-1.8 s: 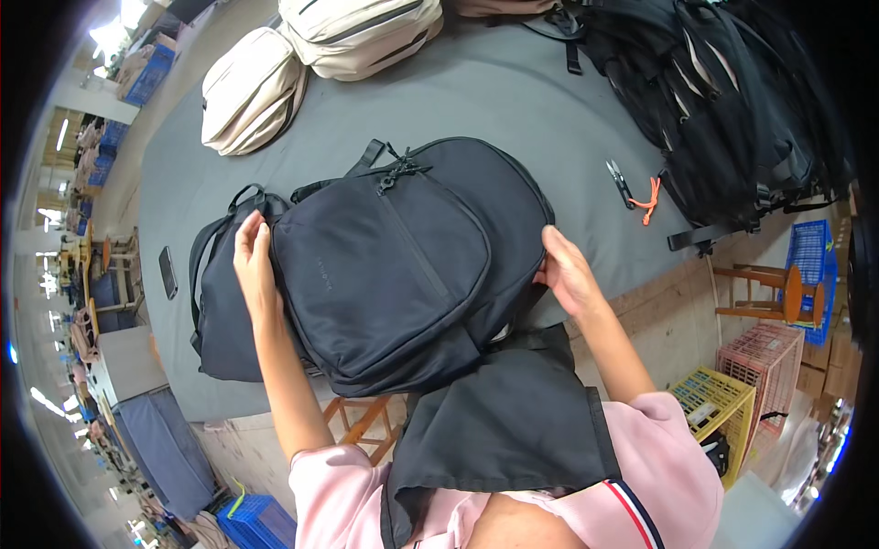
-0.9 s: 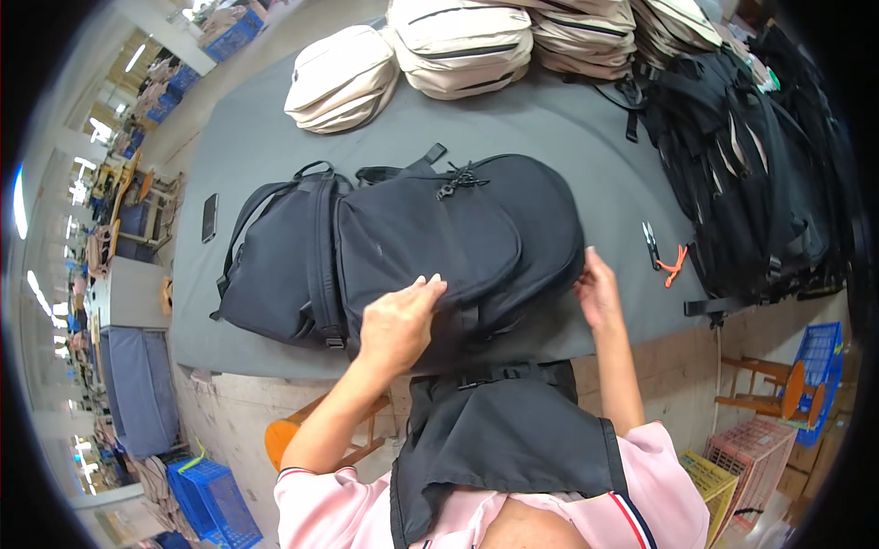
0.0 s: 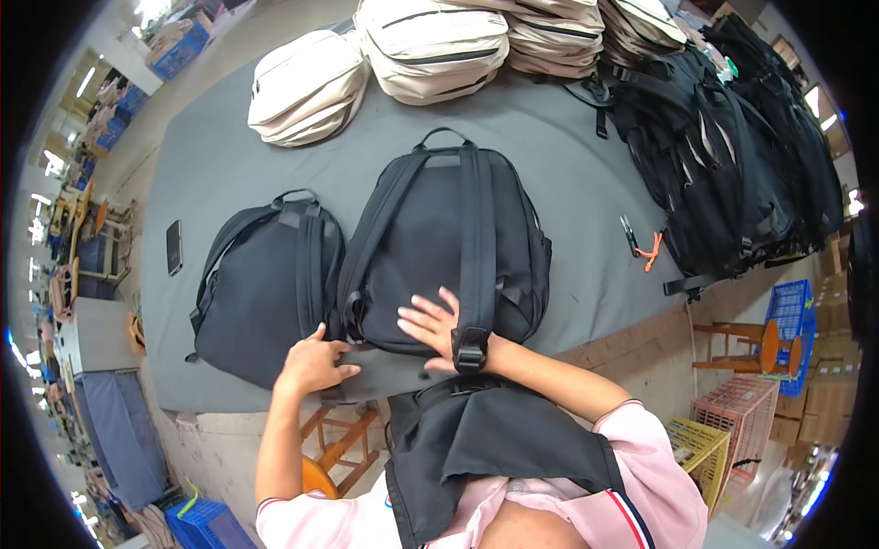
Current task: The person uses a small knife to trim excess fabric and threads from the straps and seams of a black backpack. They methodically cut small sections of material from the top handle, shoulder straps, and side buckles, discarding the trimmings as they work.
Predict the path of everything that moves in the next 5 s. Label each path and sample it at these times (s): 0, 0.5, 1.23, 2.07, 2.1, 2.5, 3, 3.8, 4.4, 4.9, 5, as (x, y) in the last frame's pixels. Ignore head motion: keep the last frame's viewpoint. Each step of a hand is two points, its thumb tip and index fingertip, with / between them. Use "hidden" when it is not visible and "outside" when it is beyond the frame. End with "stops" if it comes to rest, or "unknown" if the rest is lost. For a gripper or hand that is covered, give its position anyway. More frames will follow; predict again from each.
large black backpack: (442, 250) (453, 254) (483, 243) (460, 245) (459, 244) (455, 239) (454, 241) (455, 228) (450, 230) stops
thread snips with orange cord: (629, 237) (629, 237) (624, 235) (484, 153) (482, 154) (475, 154) (479, 154) (492, 151) (479, 154) (470, 161) (472, 161)
left hand: (356, 370)/(344, 351) (509, 323)/(520, 268) (515, 270)/(520, 258) (453, 139)/(454, 139) (452, 139)/(454, 139) (451, 138)/(454, 140) (449, 139)/(451, 140) (432, 143)/(431, 135) (443, 129)/(452, 134) (447, 139)/(445, 148) (448, 141)/(444, 152)
right hand: (431, 365)/(403, 325) (570, 392)/(571, 384) (619, 246)/(628, 241) (484, 160)/(488, 151) (483, 160)/(486, 151) (479, 158)/(477, 149) (483, 157)/(479, 148) (477, 157)/(482, 150) (465, 153)/(464, 159) (457, 165)/(462, 168) (458, 163)/(460, 168)

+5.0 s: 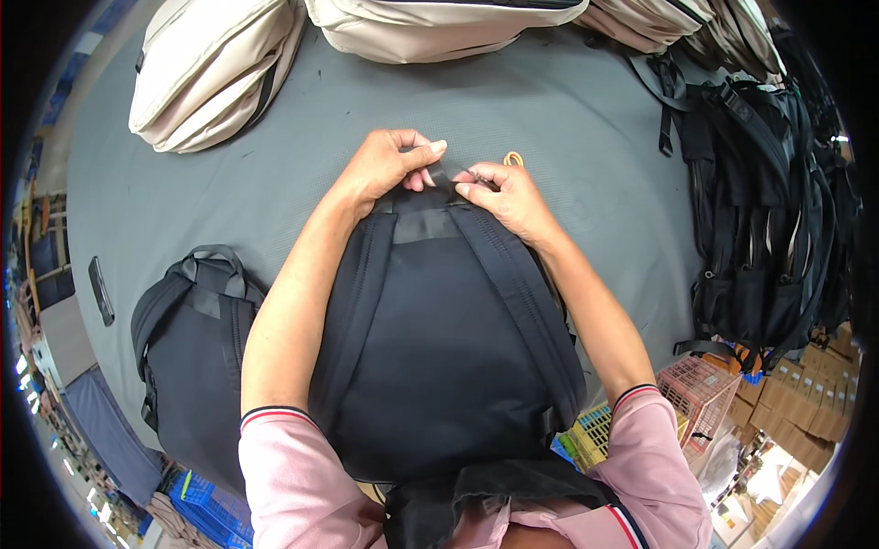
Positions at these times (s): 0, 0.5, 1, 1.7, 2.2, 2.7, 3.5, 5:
large black backpack: (442, 332) (441, 335) (444, 334) (442, 334) (442, 335) (442, 335) (444, 334) (417, 334)
thread snips with orange cord: (481, 180) (482, 172) (473, 181) (475, 172) (466, 181) (453, 194) (467, 181) (395, 182)
left hand: (445, 147)/(435, 160) (445, 148)/(438, 163) (439, 147)/(441, 149) (436, 146)/(441, 148) (437, 148)/(439, 148) (441, 150)/(440, 148) (442, 147)/(436, 139) (365, 190)/(368, 180)
right hand: (459, 186)/(460, 188) (463, 183)/(458, 181) (482, 189)/(483, 177) (474, 187)/(472, 163) (471, 202)/(465, 172) (460, 194)/(457, 182) (477, 190)/(475, 173) (412, 190)/(400, 183)

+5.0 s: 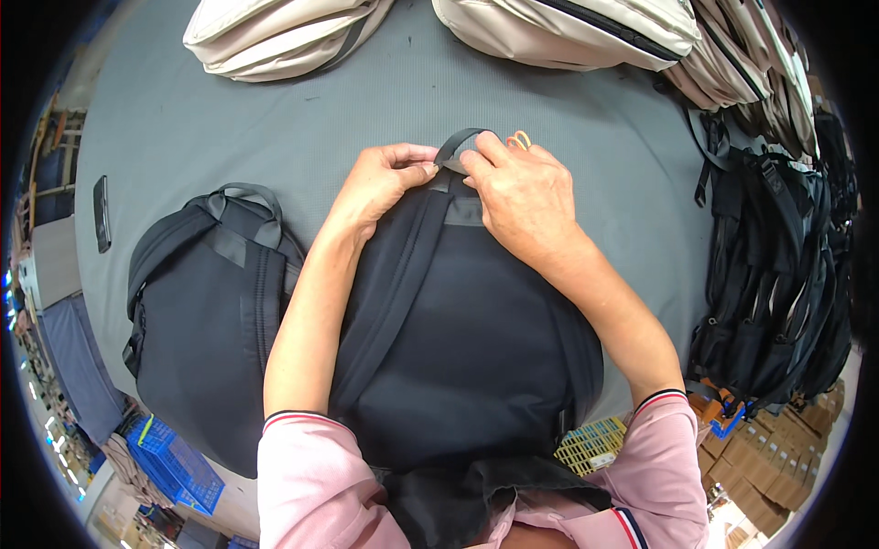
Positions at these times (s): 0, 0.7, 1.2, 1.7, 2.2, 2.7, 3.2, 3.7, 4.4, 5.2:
large black backpack: (460, 323) (468, 318) (477, 314) (477, 316) (479, 317) (482, 317) (484, 317) (490, 320) (489, 336) (484, 336)
thread snips with orange cord: (474, 167) (490, 138) (485, 122) (491, 138) (498, 166) (491, 169) (531, 150) (571, 177) (458, 175) (540, 235)
left hand: (435, 167)/(436, 158) (442, 166)/(428, 154) (455, 161)/(438, 146) (463, 156)/(460, 163) (451, 144)/(449, 153) (454, 145)/(451, 157) (422, 144)/(415, 104) (436, 193)/(403, 196) (455, 199)/(448, 226) (465, 257)/(463, 246)
right hand: (488, 179)/(481, 169) (491, 152)/(498, 141) (482, 133)/(490, 125) (477, 150)/(482, 152) (496, 179)/(502, 159) (493, 178)/(494, 164) (519, 158)/(526, 140) (541, 173)/(539, 173) (459, 189)/(467, 179) (516, 240)/(530, 211)

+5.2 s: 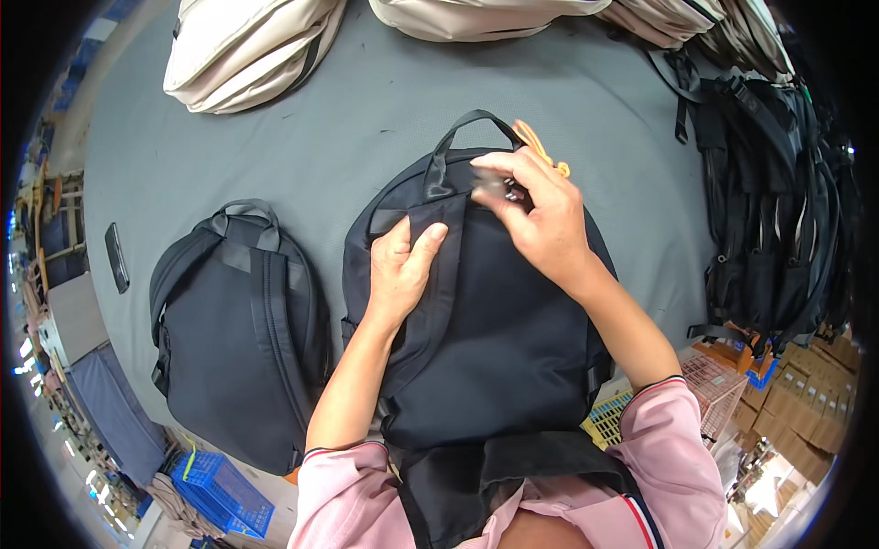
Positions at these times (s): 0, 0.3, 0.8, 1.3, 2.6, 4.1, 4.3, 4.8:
large black backpack: (478, 299) (476, 299) (476, 298) (474, 300) (479, 308) (492, 301) (504, 303) (489, 304)
thread snips with orange cord: (503, 188) (483, 212) (474, 211) (482, 219) (509, 239) (596, 176) (586, 199) (558, 259)
left hand: (441, 224)/(442, 217) (444, 227)/(443, 217) (450, 231)/(442, 226) (453, 233)/(437, 239) (467, 244)/(441, 265) (439, 279)/(414, 208) (410, 233)/(409, 176) (527, 205)/(522, 223)
right hand: (482, 197)/(487, 168) (485, 226)/(488, 203) (478, 224)/(478, 200) (484, 232)/(488, 211) (507, 248)/(511, 229) (589, 181)/(589, 173) (556, 192)/(552, 196) (539, 263)/(554, 254)

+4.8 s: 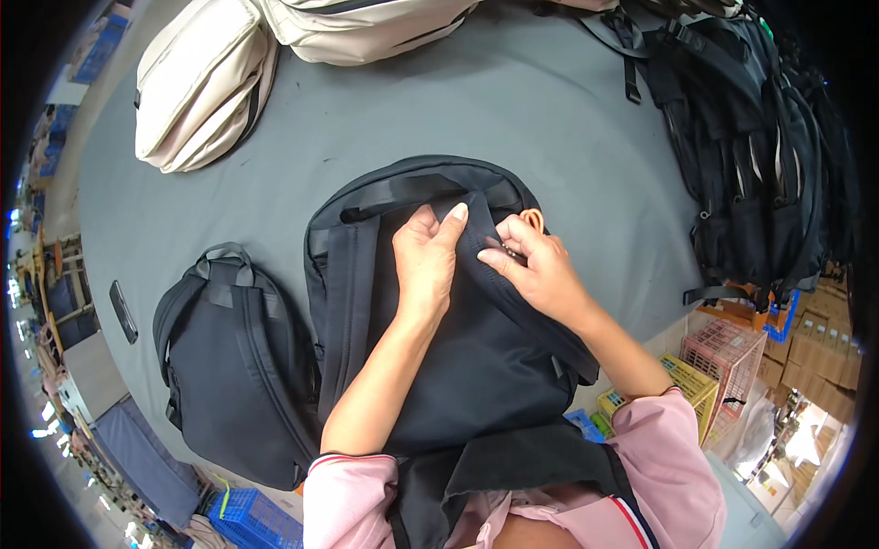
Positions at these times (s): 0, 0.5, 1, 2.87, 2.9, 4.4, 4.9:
thread snips with orange cord: (505, 248) (430, 161) (464, 172) (473, 199) (473, 200) (480, 206) (471, 206)
left hand: (461, 202)/(461, 220) (449, 217)/(433, 245) (452, 217)/(436, 242) (453, 217)/(442, 234) (454, 217)/(442, 234) (456, 221)/(451, 229) (455, 222)/(455, 222)
right hand: (486, 256)/(500, 245) (418, 181)/(418, 174) (459, 185)/(451, 164) (477, 211)/(469, 196) (477, 211)/(469, 196) (481, 214)/(479, 200) (475, 210)/(470, 198)

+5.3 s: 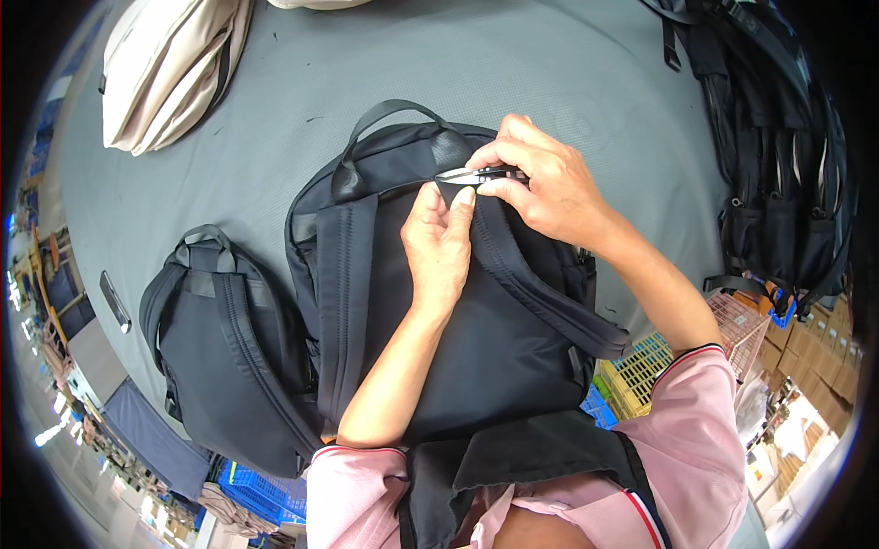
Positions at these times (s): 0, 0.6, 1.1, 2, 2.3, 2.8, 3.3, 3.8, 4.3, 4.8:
large black backpack: (442, 283) (445, 285) (450, 342) (444, 289) (448, 267) (437, 292) (433, 396) (450, 431) (462, 441) (466, 415)
thread snips with orange cord: (481, 174) (533, 171) (557, 178) (634, 206) (484, 94) (443, 246) (413, 349) (530, 476) (552, 517) (510, 461)
left hand: (471, 190)/(470, 182) (473, 240)/(444, 194) (335, 509)/(338, 448) (282, 163)/(255, 104) (296, 172)/(272, 130) (315, 236)/(338, 242) (456, 468)/(424, 424) (482, 486)/(452, 460) (484, 455)/(461, 439) (483, 481)/(460, 449)
right hand: (489, 179)/(484, 170) (518, 189)/(531, 167) (673, 424)/(686, 372) (561, 173)/(550, 151) (466, 99)/(460, 97) (388, 260)/(368, 220) (377, 378)/(355, 358) (482, 483)/(475, 466) (503, 525)/(512, 519) (504, 462)/(517, 459)

